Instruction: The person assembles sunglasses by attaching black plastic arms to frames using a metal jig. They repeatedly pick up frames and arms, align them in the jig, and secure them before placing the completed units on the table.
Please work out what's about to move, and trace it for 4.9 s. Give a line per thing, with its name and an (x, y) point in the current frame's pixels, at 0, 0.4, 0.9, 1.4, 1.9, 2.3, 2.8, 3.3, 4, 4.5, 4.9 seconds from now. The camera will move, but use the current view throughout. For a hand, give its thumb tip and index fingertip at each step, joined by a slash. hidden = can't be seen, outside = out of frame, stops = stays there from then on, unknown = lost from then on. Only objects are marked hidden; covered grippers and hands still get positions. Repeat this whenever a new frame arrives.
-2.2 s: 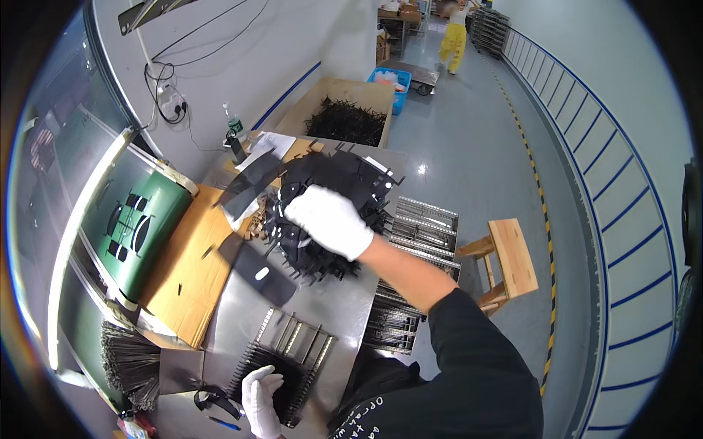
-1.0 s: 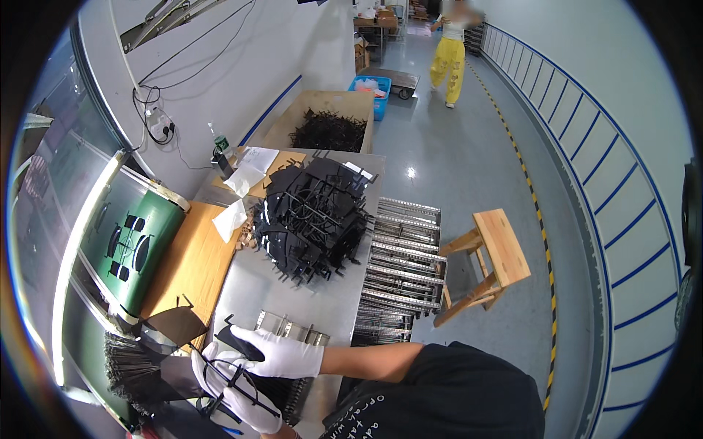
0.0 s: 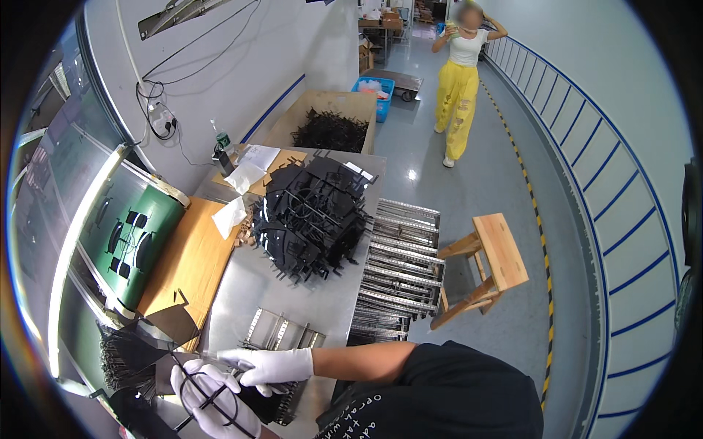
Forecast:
black plastic lens sprue with ring hub: (209, 398) (185, 429) hidden hidden (231, 407) (231, 421) (239, 431) (268, 411) hidden hidden hidden
dark curved sunglass lens: (244, 370) (277, 320) (263, 333) (273, 345) hidden hidden hidden hidden hidden hidden hidden
dark curved sunglass lens: hidden hidden hidden hidden (230, 353) (269, 324) (274, 341) hidden hidden hidden hidden
dark curved sunglass lens: hidden hidden hidden hidden hidden hidden hidden hidden hidden (145, 269) (159, 261)
left hand: (192, 391)/(175, 363) (168, 435)/(157, 402) unknown
right hand: (244, 385)/(221, 363) (274, 333)/(263, 329) (257, 328)/(260, 336) (257, 334)/(261, 339) (260, 371)/(229, 335) (266, 319)/(263, 325) (267, 344)/(266, 332) (278, 342)/(256, 324) (267, 340)/(266, 327) (248, 293)/(249, 288) (161, 260)/(167, 267)

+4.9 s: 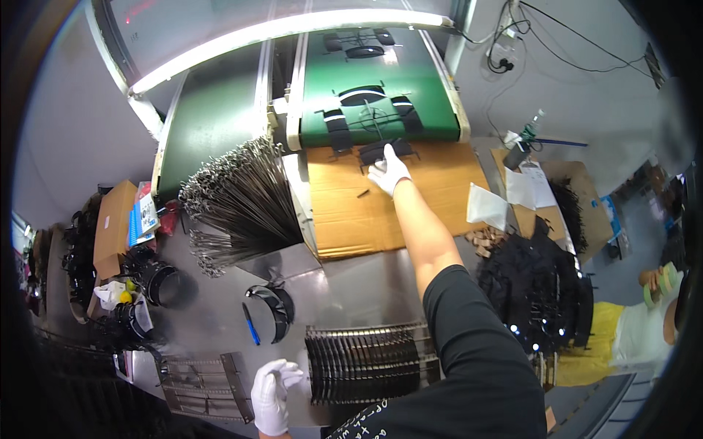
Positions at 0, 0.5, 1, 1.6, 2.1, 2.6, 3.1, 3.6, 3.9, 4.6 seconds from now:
black plastic lens sprue with ring hub: (370, 121) (383, 317) outside outside (314, 436) (339, 436) outside outside outside outside
dark curved sunglass lens: (384, 151) (445, 326) (456, 422) (438, 370) hidden hidden hidden hidden hidden hidden
dark curved sunglass lens: hidden hidden hidden (319, 366) (343, 354) (374, 356) (408, 366) (417, 375) (433, 368) (462, 392)
left hand: (268, 375)/(281, 362) (344, 338)/(312, 279) (401, 395)/(409, 357) (269, 435)/(218, 365) (287, 417)/(251, 352) (305, 413)/(277, 336) (336, 410)/(324, 329) (360, 414)/(358, 329) (358, 412)/(352, 331) (355, 422)/(364, 358)
right hand: (382, 149)/(375, 157) (443, 296)/(432, 284) (427, 382)/(419, 356) (419, 335)/(408, 332) (397, 347)/(401, 334) unknown

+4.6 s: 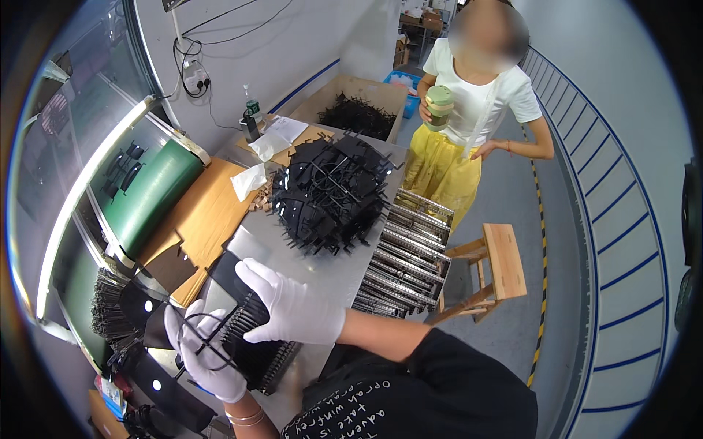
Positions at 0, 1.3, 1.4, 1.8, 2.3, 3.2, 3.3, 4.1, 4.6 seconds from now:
black plastic lens sprue with ring hub: (205, 340) (210, 338) (201, 346) (184, 390) (193, 385) (211, 354) (211, 358) (227, 376) (273, 361)
dark curved sunglass lens: (237, 285) (256, 322) (268, 338) (283, 282) (278, 301) hidden hidden hidden hidden
dark curved sunglass lens: hidden hidden hidden hidden hidden (295, 256) (295, 260) (286, 297) hidden
dark curved sunglass lens: hidden hidden hidden hidden hidden hidden hidden (182, 326) (282, 264)
left hand: (183, 341)/(171, 308) (191, 335)/(186, 292) (172, 341)/(172, 297) (157, 391)/(159, 355) (170, 383)/(173, 354) (189, 345)/(203, 323) (181, 342)/(191, 317) (212, 356)/(236, 351) (276, 340)/(290, 358)
right hand: (254, 330)/(247, 260) (252, 330)/(229, 311) (266, 333)/(238, 317) (279, 271)/(280, 289) (263, 297)/(258, 289) (294, 259)/(286, 257) (300, 257)/(294, 263) (283, 307)/(275, 280) (293, 278)/(284, 261)

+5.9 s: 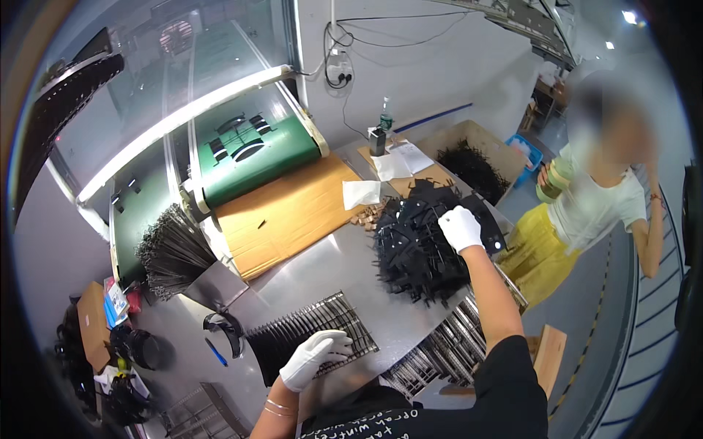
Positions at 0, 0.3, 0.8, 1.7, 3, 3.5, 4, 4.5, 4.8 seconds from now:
black plastic lens sprue with ring hub: (442, 233) (379, 218) (315, 313) (248, 357) (236, 433) outside hidden hidden hidden
dark curved sunglass lens: hidden (407, 204) (328, 266) (351, 311) hidden hidden hidden hidden hidden
dark curved sunglass lens: hidden hidden hidden hidden (232, 356) (224, 379) (249, 303) (255, 285) (258, 302)
left hand: (331, 338)/(344, 334) (319, 325)/(322, 299) (323, 318)/(308, 283) (234, 369)/(217, 329) (234, 407)/(247, 388) (257, 410)/(288, 415) (181, 383)/(162, 362) (196, 398)/(182, 380) (204, 392)/(193, 377)
right hand: (433, 214)/(440, 213) (402, 227)/(402, 229) (335, 302)/(336, 260) (343, 304)/(343, 296) (258, 359)/(221, 333) (254, 377)/(207, 351) (274, 313)/(253, 270) (265, 295)/(259, 274) (258, 290)/(254, 287)

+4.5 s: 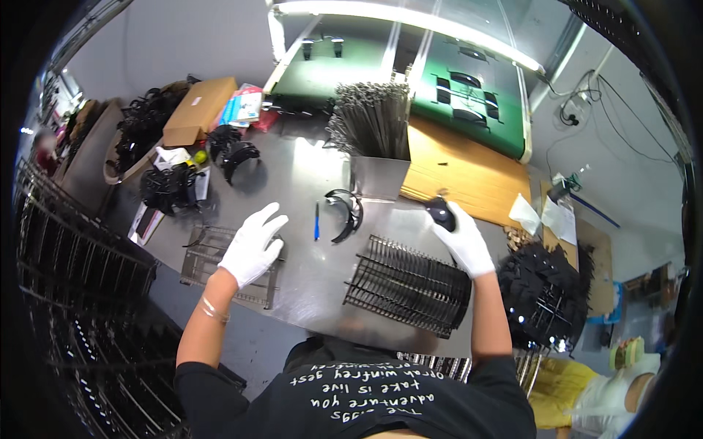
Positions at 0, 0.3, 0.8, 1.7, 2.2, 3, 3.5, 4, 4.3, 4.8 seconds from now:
thin metal rod: hidden hidden hidden (343, 301) (321, 289) (313, 285) stops
dark curved sunglass lens: (440, 214) (400, 221) stops
left hand: (279, 242)/(283, 217) (292, 244)/(296, 224) (336, 141)/(336, 144) (295, 280)/(299, 277) (321, 289)/(317, 280) (315, 284)/(314, 279) (317, 285)/(323, 285) (309, 287)/(316, 278) (292, 278)/(297, 271) (290, 279)/(299, 274)
right hand: (435, 227)/(442, 207) (407, 211)/(403, 206) (463, 334)/(466, 332) (441, 330)/(436, 327) (387, 280)/(392, 259) (375, 279)/(386, 254) (374, 278)/(385, 252) (373, 284)/(383, 261) (359, 302)/(369, 276) (359, 300)/(373, 281)

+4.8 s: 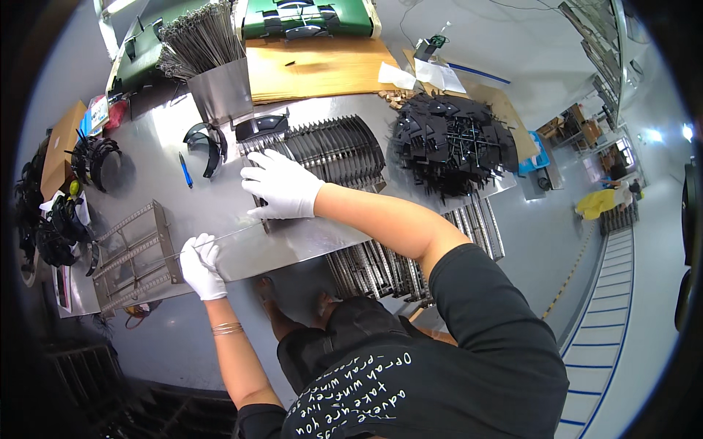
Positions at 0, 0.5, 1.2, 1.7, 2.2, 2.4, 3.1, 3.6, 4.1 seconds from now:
thin metal rod: (214, 239) (202, 247) (202, 244) (205, 242) (216, 240) (214, 239) (239, 225) (205, 243) (235, 242)
left hand: (186, 246)/(193, 237) (184, 249)/(186, 238) (198, 243)/(201, 234) (204, 237)/(200, 229) (214, 237)/(211, 229) (217, 233)/(217, 228) (222, 224)/(233, 225) (190, 241)/(196, 233) (211, 243)/(219, 232)
right hand: (253, 215)/(255, 188) (254, 214)/(256, 187) (258, 207)/(243, 171) (263, 206)/(248, 177) (260, 216)/(251, 187) (259, 214)/(246, 183) (274, 164)/(267, 138) (247, 193)/(237, 168) (255, 191)/(241, 177)

